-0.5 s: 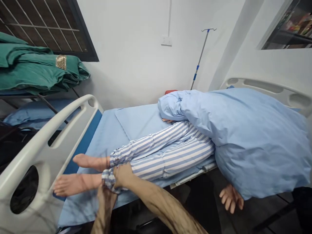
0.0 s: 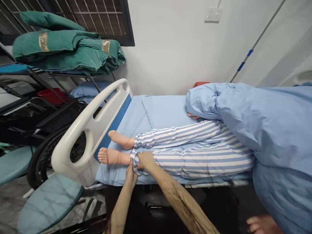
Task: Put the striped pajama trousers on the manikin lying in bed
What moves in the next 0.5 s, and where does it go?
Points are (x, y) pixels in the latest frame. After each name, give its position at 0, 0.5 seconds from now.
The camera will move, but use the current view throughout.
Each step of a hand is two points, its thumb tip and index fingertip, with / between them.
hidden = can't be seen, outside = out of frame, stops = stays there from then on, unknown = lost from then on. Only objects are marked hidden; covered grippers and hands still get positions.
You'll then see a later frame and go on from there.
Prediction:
left hand: (133, 160)/(137, 158) (130, 168)/(128, 165)

